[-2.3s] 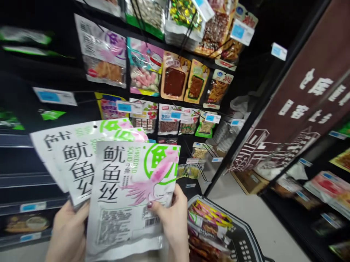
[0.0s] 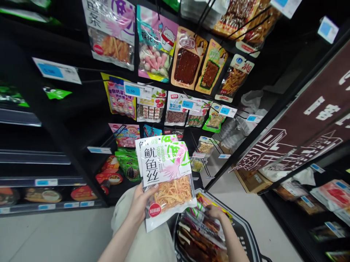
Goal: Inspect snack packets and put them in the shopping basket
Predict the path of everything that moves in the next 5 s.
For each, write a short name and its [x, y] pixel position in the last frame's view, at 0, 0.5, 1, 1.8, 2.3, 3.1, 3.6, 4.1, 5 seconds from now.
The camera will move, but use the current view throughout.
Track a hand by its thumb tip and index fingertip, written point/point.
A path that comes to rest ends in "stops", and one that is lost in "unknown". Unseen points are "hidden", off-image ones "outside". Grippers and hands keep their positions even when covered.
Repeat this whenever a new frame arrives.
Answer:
white shredded squid packet: [168, 184] [169, 185] [142, 179] [170, 166] [125, 169] [141, 178] stops
white shredded squid packet: [159, 171] [160, 173] [121, 164] [108, 161] [116, 163] [130, 167] [132, 168] [131, 168] [133, 171]
left hand: [159, 184]/[156, 176] [158, 184]/[154, 175] [127, 183]/[123, 171] [104, 176]/[86, 160] unknown
right hand: [205, 211]/[206, 210] [209, 168]/[207, 167] [165, 175]/[174, 169] [171, 178]/[181, 172] [104, 206]/[118, 178] [171, 175]/[173, 174] stops

